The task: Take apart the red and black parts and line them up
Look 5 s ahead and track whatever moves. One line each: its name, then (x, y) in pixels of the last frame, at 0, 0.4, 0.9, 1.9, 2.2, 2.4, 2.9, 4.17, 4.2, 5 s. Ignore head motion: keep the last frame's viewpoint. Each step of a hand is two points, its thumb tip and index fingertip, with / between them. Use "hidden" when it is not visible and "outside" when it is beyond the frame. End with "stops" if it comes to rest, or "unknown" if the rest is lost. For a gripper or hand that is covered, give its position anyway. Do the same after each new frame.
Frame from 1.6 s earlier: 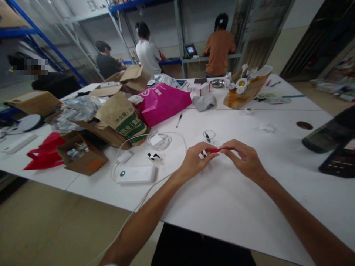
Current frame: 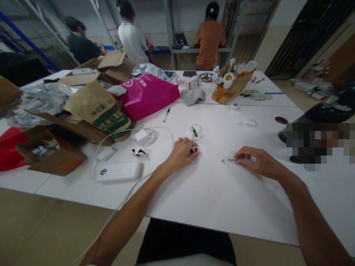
red tube part with clear tip: (196, 149) (193, 153) (191, 157) stops
black tube part with clear tip: (195, 132) (195, 132) (195, 132) (192, 133) (199, 135) (204, 148) (206, 148) (205, 148) stops
black tube part with clear tip: (191, 151) (189, 155) (187, 158) stops
left hand: (198, 153)/(197, 148) (193, 154)/(193, 152) (195, 168)/(191, 157) (175, 130)/(177, 133) (182, 133)/(183, 132) (200, 151)/(201, 145) (206, 150)/(208, 147) (200, 145)/(196, 158) (199, 143)/(195, 159) (206, 150)/(208, 150)
right hand: (235, 161)/(236, 160) (237, 162)/(237, 157) (239, 159)/(240, 155) (193, 129)/(195, 130) (204, 135)/(203, 132) (209, 149)/(208, 147) (214, 151)/(214, 147) (211, 152)/(210, 148) stops

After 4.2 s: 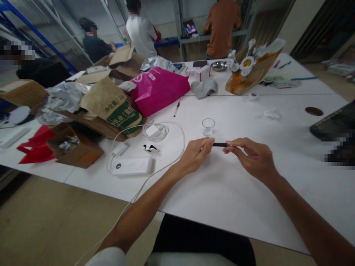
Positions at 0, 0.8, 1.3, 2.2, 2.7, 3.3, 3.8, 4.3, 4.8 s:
black tube part with clear tip: (220, 145) (221, 147) (220, 145) (211, 147) (208, 148) (206, 152) (206, 152) (206, 152) hidden
red tube part with clear tip: (194, 155) (194, 155) (194, 155) (194, 155) (194, 155) (194, 155) (194, 155) (194, 155) (202, 147)
small silver metal piece: hidden (227, 144) (227, 144) (265, 151) (257, 156) stops
left hand: (214, 139)/(208, 156) (222, 147)/(224, 147) (222, 148)/(222, 147) (219, 152)/(217, 147) (213, 151)/(210, 148) (196, 127)/(195, 126) (169, 114)/(169, 121) (200, 128)/(198, 137) (211, 149)/(209, 150)
right hand: (227, 149)/(225, 144) (227, 148)/(224, 144) (228, 147)/(225, 145) (266, 154)/(265, 150) (259, 160)/(256, 156) (273, 135)/(276, 131) (275, 122)/(284, 136) (275, 121)/(279, 133) (273, 122)/(277, 134)

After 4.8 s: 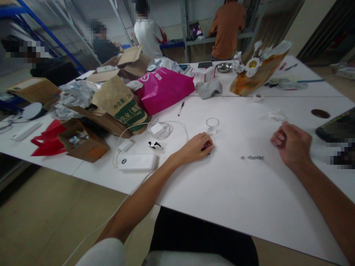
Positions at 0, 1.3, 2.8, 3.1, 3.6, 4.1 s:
red tube part with clear tip: (206, 146) hidden (198, 152) stops
red tube part with clear tip: (203, 148) hidden (195, 152) stops
small silver metal piece: (262, 157) (262, 157) (256, 156) (252, 156) stops
left hand: (215, 147)/(213, 148) (212, 142)/(210, 145) (248, 163)/(248, 154) (248, 160)/(250, 157) (243, 159)/(248, 160) (243, 160)/(246, 160)
right hand: (279, 122)/(282, 134) (269, 129)/(269, 135) (256, 162)/(255, 158) (255, 159)/(255, 159) (251, 160)/(250, 158) (251, 162)/(251, 159)

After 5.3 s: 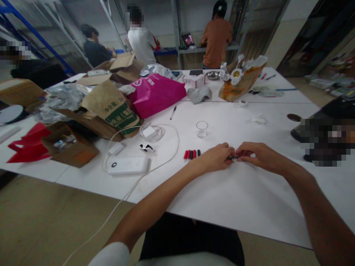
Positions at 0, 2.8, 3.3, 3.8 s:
left hand: (232, 162)/(234, 159) (176, 121)/(176, 129) stops

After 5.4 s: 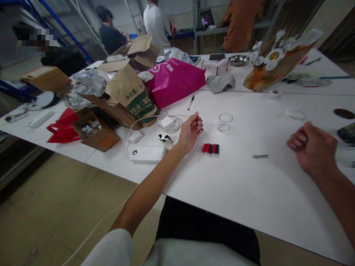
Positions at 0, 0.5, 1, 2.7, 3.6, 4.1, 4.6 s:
left hand: (199, 111)/(199, 119) (200, 111)/(199, 119) (218, 132)/(213, 127) (217, 160)/(216, 144) (223, 160)/(219, 145) (226, 158)/(220, 141) (214, 115)/(200, 127)
right hand: (297, 123)/(302, 136) (296, 123)/(303, 135) (297, 123)/(302, 135) (296, 123)/(302, 135) (296, 122)/(302, 135) (296, 123)/(302, 135) (300, 122)/(314, 139)

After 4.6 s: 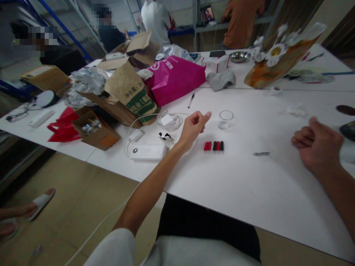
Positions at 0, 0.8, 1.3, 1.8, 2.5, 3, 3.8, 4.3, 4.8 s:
left hand: (214, 112)/(200, 124) (205, 114)/(189, 122) (206, 114)/(189, 122) (206, 114)/(189, 122) (206, 114)/(189, 122) (206, 114)/(189, 123) (207, 114)/(190, 123) (215, 141)/(208, 130) (206, 160)/(211, 143)

